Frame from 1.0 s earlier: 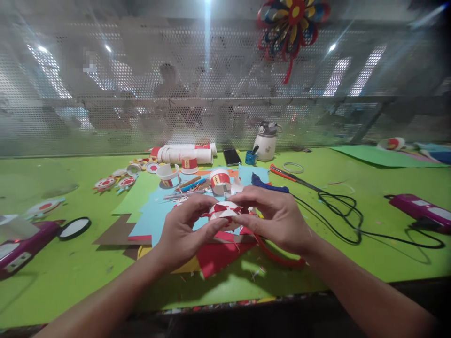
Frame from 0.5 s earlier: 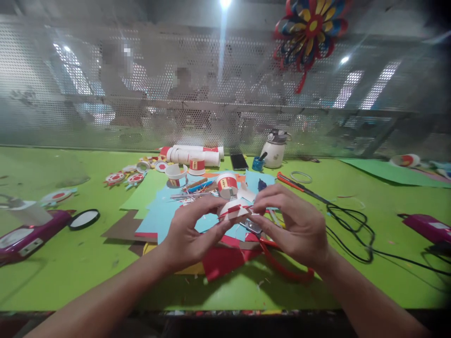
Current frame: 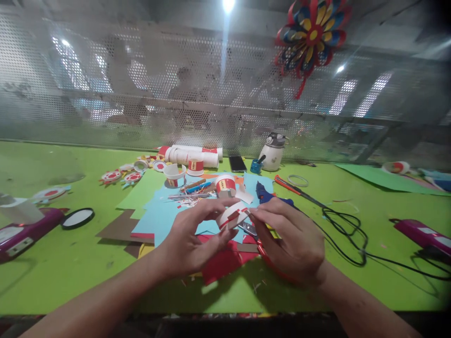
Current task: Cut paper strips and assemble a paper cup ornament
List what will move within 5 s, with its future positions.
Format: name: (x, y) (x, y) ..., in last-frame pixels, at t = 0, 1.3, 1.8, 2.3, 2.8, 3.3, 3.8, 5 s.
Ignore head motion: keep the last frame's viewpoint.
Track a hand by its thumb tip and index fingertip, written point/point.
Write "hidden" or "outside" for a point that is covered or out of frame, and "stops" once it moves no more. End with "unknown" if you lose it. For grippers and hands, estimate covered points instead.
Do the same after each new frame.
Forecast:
left hand: (229, 236)/(233, 219) (230, 234)/(242, 201) (240, 245)/(244, 206) (239, 242)/(243, 204) (230, 232)/(236, 202) (227, 222)/(232, 198) (233, 229)/(240, 200) (235, 229)/(242, 197)
right hand: (256, 219)/(249, 216) (243, 234)/(241, 202) (242, 235)/(240, 209) (242, 234)/(238, 207) (240, 233)/(239, 199) (238, 232)/(242, 197) (237, 233)/(236, 199) (241, 233)/(240, 198)

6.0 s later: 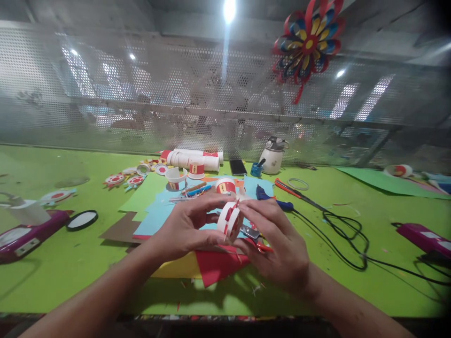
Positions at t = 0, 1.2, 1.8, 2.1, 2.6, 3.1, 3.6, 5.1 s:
left hand: (227, 244)/(236, 201) (226, 261)/(240, 208) (232, 252)/(248, 206) (231, 239)/(243, 207) (228, 228)/(240, 212) (232, 225)/(233, 224) (231, 216)/(235, 219) (228, 212)/(228, 233)
right hand: (240, 239)/(242, 210) (244, 243)/(241, 228) (246, 237)/(245, 226) (240, 240)/(244, 228) (244, 237)/(242, 223) (244, 223)/(238, 218) (238, 218)/(236, 228) (228, 221)/(232, 238)

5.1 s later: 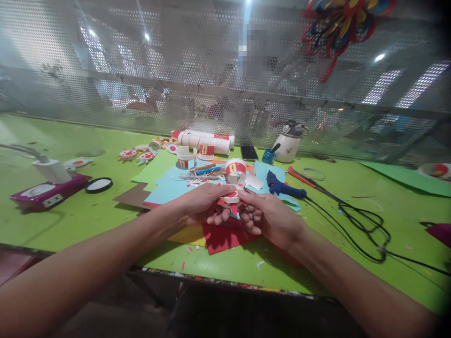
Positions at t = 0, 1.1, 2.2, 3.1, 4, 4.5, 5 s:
red and white paper cup ornament: (230, 199) (232, 183) (233, 183) (246, 211) (232, 179) stops
left hand: (237, 187)/(236, 208) (235, 181)/(236, 180) (235, 179)/(230, 178) (248, 209)/(244, 205) (233, 176)/(231, 176) stops
right hand: (237, 193)/(240, 212) (255, 176)/(246, 195) (232, 201)/(238, 210) (250, 184)/(253, 194) (232, 204)/(233, 207) (233, 199)/(239, 211) (235, 199)/(240, 210)

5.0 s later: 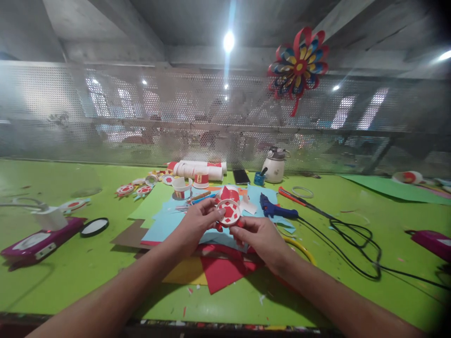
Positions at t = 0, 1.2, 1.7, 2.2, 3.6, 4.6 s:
red and white paper cup ornament: (228, 212) (228, 210) (228, 216) (224, 216) (242, 256) (222, 208)
left hand: (229, 209)/(228, 207) (229, 209)/(226, 207) (228, 214)/(227, 213) (225, 214)/(224, 215) (240, 252)/(237, 229) (222, 208)/(214, 206)
right hand: (230, 230)/(237, 240) (228, 238)/(234, 246) (242, 213)/(250, 231) (238, 216)/(245, 232) (236, 236)/(234, 226) (243, 209)/(242, 215)

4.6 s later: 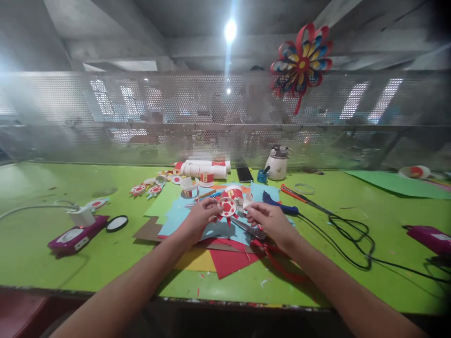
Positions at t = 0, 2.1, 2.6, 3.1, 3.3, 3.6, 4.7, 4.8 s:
red and white paper cup ornament: (227, 207) (153, 186) (156, 183) (155, 182) (153, 182) stops
left hand: (227, 207)/(220, 205) (157, 181)/(155, 180) (159, 184)/(154, 179) (161, 185)/(152, 180) unknown
right hand: (246, 208)/(245, 213) (241, 220)/(240, 225) (242, 220)/(240, 225) (240, 222)/(239, 226) (241, 223)/(240, 227) (242, 220)/(243, 227) (307, 199)/(300, 178) (313, 190)/(306, 186)

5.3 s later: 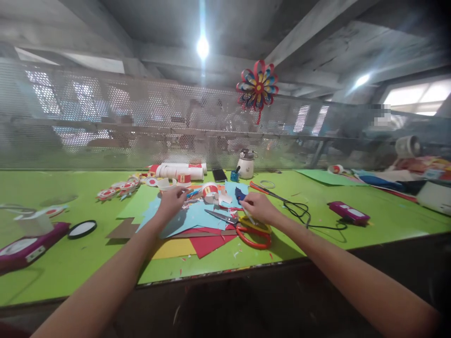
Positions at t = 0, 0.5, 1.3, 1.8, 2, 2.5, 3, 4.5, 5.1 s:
red and white paper cup: (210, 193) (207, 190) (220, 177) (224, 174) (184, 174) (164, 181) (167, 184) (206, 161) (211, 174)
cut white and red paper cup: (166, 189) (166, 189) (166, 189) (166, 189) (166, 189) (166, 189) (168, 191) (204, 165) (209, 177)
left hand: (188, 195)/(190, 193) (194, 207)/(198, 209) (194, 205)/(197, 206) (195, 208)/(198, 210) (195, 209)/(199, 210) (194, 211)/(199, 210) (195, 210)/(198, 210) (184, 194)/(186, 197) (189, 198)/(191, 195)
right hand: (241, 202)/(244, 209) (208, 196)/(203, 181) (221, 184)/(226, 169) (218, 180)/(226, 165) (183, 182)/(185, 160) (166, 182)/(168, 180) (168, 189)/(168, 184) (207, 162)/(208, 167) (212, 173)/(215, 174)

